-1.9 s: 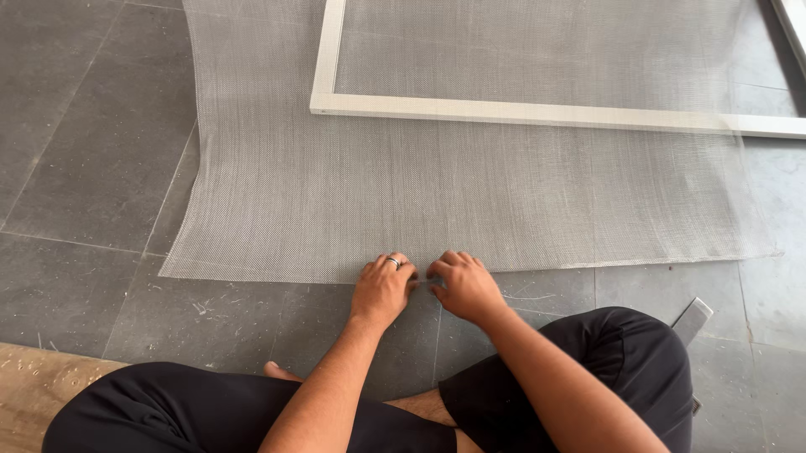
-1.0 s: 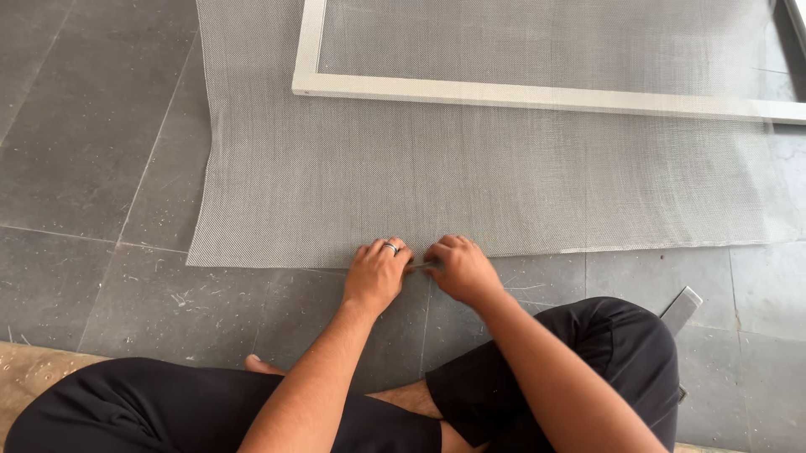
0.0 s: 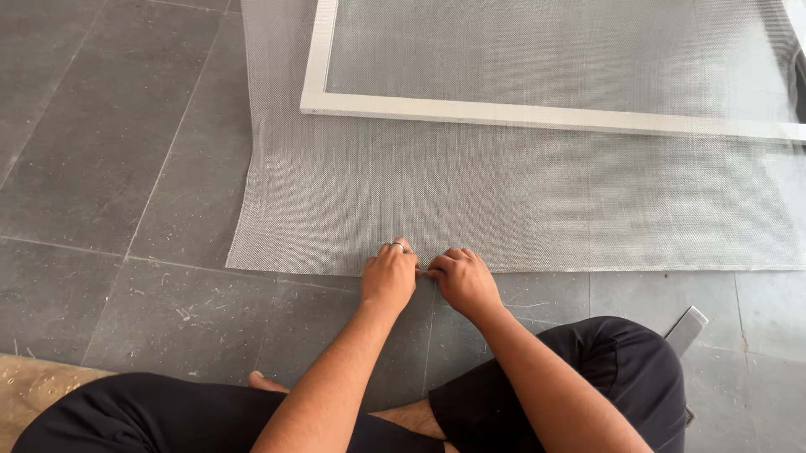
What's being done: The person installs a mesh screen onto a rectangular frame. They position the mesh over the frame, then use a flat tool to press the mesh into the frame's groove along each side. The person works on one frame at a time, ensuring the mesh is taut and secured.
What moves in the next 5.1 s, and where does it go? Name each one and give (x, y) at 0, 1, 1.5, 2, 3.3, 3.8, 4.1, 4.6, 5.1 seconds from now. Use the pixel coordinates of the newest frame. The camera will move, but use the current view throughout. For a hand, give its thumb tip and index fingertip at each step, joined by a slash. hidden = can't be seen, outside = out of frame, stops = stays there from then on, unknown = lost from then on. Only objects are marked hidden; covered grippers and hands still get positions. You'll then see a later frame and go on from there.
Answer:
grey mesh screen sheet: (523, 123) (547, 123) (577, 123) (585, 124) (615, 133) (625, 131) (625, 133) (627, 137) (624, 144)
left hand: (413, 270)/(411, 268) (402, 255)/(402, 258) (410, 279)/(410, 268) (422, 274)/(415, 258) (415, 271)/(413, 262) (420, 280)/(416, 260) (404, 269)/(404, 262) (417, 279)/(412, 263) (398, 265)/(400, 264)
right hand: (429, 272)/(432, 269) (420, 272)/(423, 271) (429, 287)/(434, 272) (442, 270)/(448, 269) (430, 275)/(437, 269) (451, 265)/(459, 262) (423, 273)/(426, 266) (442, 267)/(446, 265) (414, 271)/(421, 268)

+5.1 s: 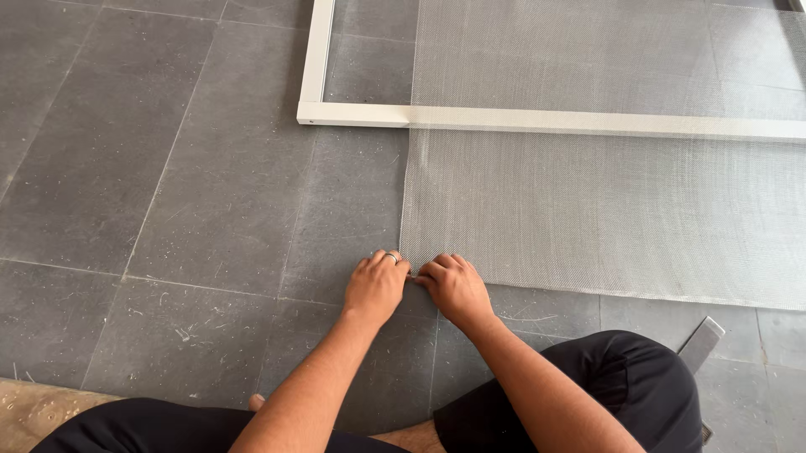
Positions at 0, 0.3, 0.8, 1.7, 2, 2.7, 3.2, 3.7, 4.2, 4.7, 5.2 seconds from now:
grey mesh screen sheet: (630, 138) (628, 133) (641, 131) (704, 128) (727, 107) (679, 76) (695, 115) (437, 14) (433, 103) (402, 77) (342, 79)
white rectangular screen frame: (564, 40) (564, 40) (564, 40) (564, 40) (564, 40) (547, 14) (427, 76) (437, 84) (419, 85) (404, 69) (337, 82)
left hand: (402, 271)/(404, 270) (400, 261)/(395, 256) (399, 256)/(367, 236) (351, 160)/(375, 143) (500, 198)/(492, 157) (471, 133)/(468, 125) (317, 192)/(311, 173) (505, 261)/(477, 218) (461, 223)/(443, 218) (458, 241)/(426, 222) (352, 259)/(333, 262)
right hand: (419, 277)/(426, 273) (421, 273)/(426, 270) (449, 272)/(446, 261) (645, 241)/(648, 227) (671, 175)/(680, 167) (645, 134)/(637, 121) (687, 65)/(641, 67) (384, 179)/(344, 129) (734, 203)/(766, 187) (714, 221)/(705, 239) (491, 309)/(485, 311)

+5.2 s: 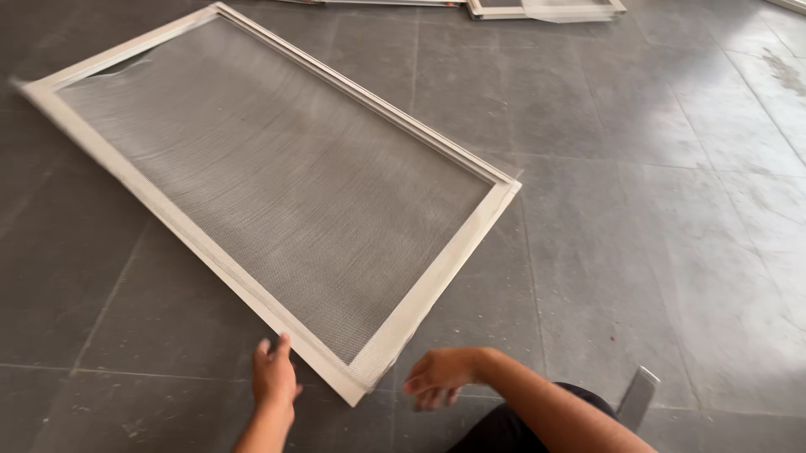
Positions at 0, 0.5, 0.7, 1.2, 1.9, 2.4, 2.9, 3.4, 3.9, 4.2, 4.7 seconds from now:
grey mesh screen sheet: (280, 176) (291, 173) (279, 172) (311, 191) (319, 189) (306, 190) (310, 178) (298, 174) (296, 129) (320, 178) (321, 176)
white rectangular screen frame: (280, 176) (293, 173) (281, 172) (313, 193) (314, 183) stops
left hand: (284, 337)/(268, 341) (309, 344)/(290, 345) (298, 344)/(268, 347) (218, 370)/(180, 371) (201, 337)/(190, 328) (190, 325)/(175, 314) (209, 328)/(194, 319) (172, 313)/(162, 285) (175, 265)/(151, 243) (230, 316)/(212, 309) (221, 365)/(217, 368)
right hand: (417, 378)/(415, 380) (462, 248)/(458, 253) (458, 258)/(454, 262) (433, 365)/(427, 369) (479, 288)/(477, 278) (486, 275)/(485, 258) (443, 284)/(452, 286) (442, 237)/(430, 208) (458, 211)/(461, 180) (458, 238)/(476, 222) (489, 280)/(500, 272)

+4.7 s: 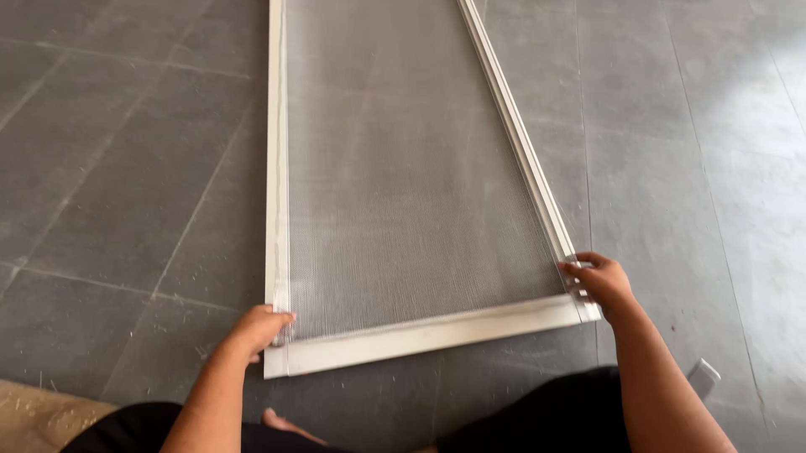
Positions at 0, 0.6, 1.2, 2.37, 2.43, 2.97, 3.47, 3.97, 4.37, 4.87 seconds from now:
grey mesh screen sheet: (397, 138) (393, 135) (395, 142) (410, 149) (406, 152) (394, 153) (393, 175) (394, 189) stops
white rectangular screen frame: (397, 141) (397, 141) (395, 145) (392, 191) stops
L-shaped metal try square: (700, 380) (700, 380) (700, 380) (700, 380) (700, 380) (574, 322) (451, 266) (301, 311) (299, 312) (293, 317)
left hand: (293, 315)/(287, 316) (292, 315)/(279, 331) (292, 309)/(257, 318) (262, 308)/(245, 311) (261, 308)/(242, 309) (247, 297)/(231, 298) (260, 296)/(249, 297) (252, 302)/(244, 299) (244, 309)/(244, 304) (255, 294)/(244, 278)
right hand: (561, 262)/(571, 255) (560, 260)/(570, 257) (553, 264)/(576, 262) (670, 428)/(676, 407) (675, 432)/(679, 407) (722, 412)/(734, 395) (508, 283)/(501, 281) (331, 307)/(333, 305) (329, 308)/(332, 308) (322, 313)/(326, 310)

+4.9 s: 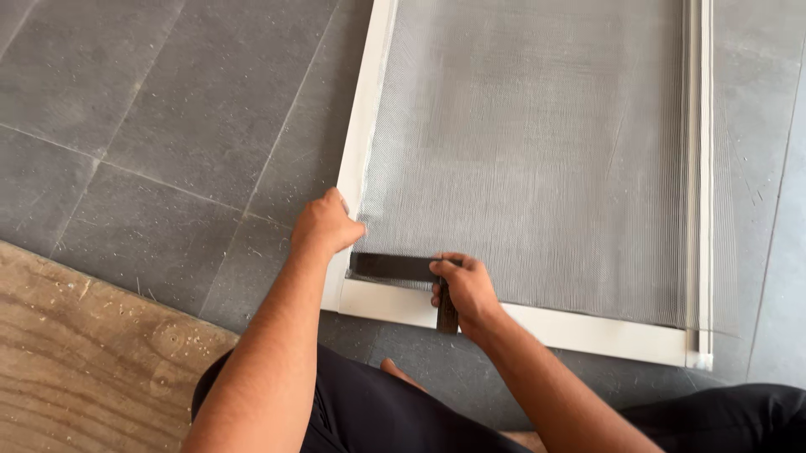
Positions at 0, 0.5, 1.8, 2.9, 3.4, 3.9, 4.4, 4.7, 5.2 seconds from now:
L-shaped metal try square: (411, 268) (411, 244) (373, 238) (446, 255) (506, 251) (570, 258) (546, 264) (573, 287) (637, 272)
left hand: (355, 229)/(341, 208) (360, 210)/(331, 198) (359, 191)/(347, 163) (355, 190)/(342, 160) (352, 187)/(339, 157) (435, 248)/(418, 219) (504, 347)/(499, 297) (505, 344)/(496, 300) (507, 340)/(498, 290)
right hand: (434, 262)/(435, 257) (422, 233)/(426, 233) (371, 220)/(383, 218) (455, 247)/(458, 237) (498, 241)/(502, 232) (580, 250)/(585, 238) (544, 264)/(563, 244) (584, 276)/(590, 252) (643, 267)/(641, 248)

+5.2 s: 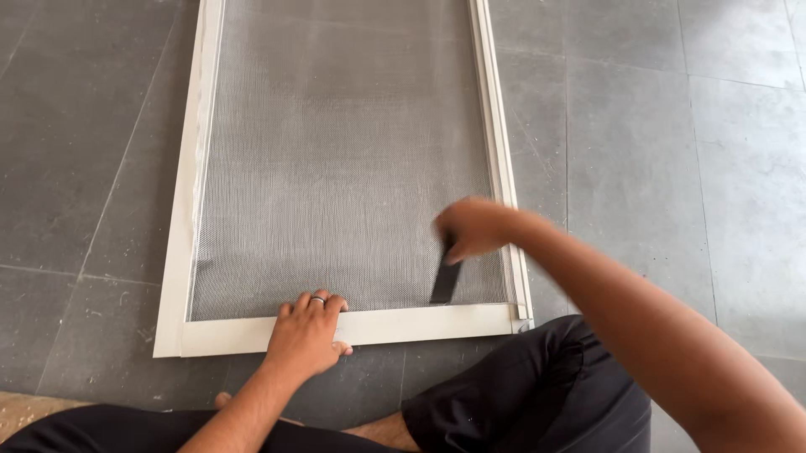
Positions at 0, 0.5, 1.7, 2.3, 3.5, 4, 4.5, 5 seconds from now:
L-shaped metal try square: (448, 268) (507, 214) (504, 240) (483, 266) (492, 257) (485, 270) (479, 284) (354, 262)
left hand: (350, 353)/(339, 306) (355, 351)/(352, 307) (461, 303)/(453, 289) (443, 301)/(442, 288) (471, 325)/(458, 291) (473, 341)/(462, 296) (470, 337)/(461, 297) (238, 257)/(221, 238)
right hand: (449, 263)/(450, 247) (532, 220)/(534, 206) (504, 222)/(512, 217) (459, 257)/(473, 245) (474, 249)/(487, 233) (461, 278)/(460, 261) (486, 287)/(485, 271) (366, 258)/(372, 256)

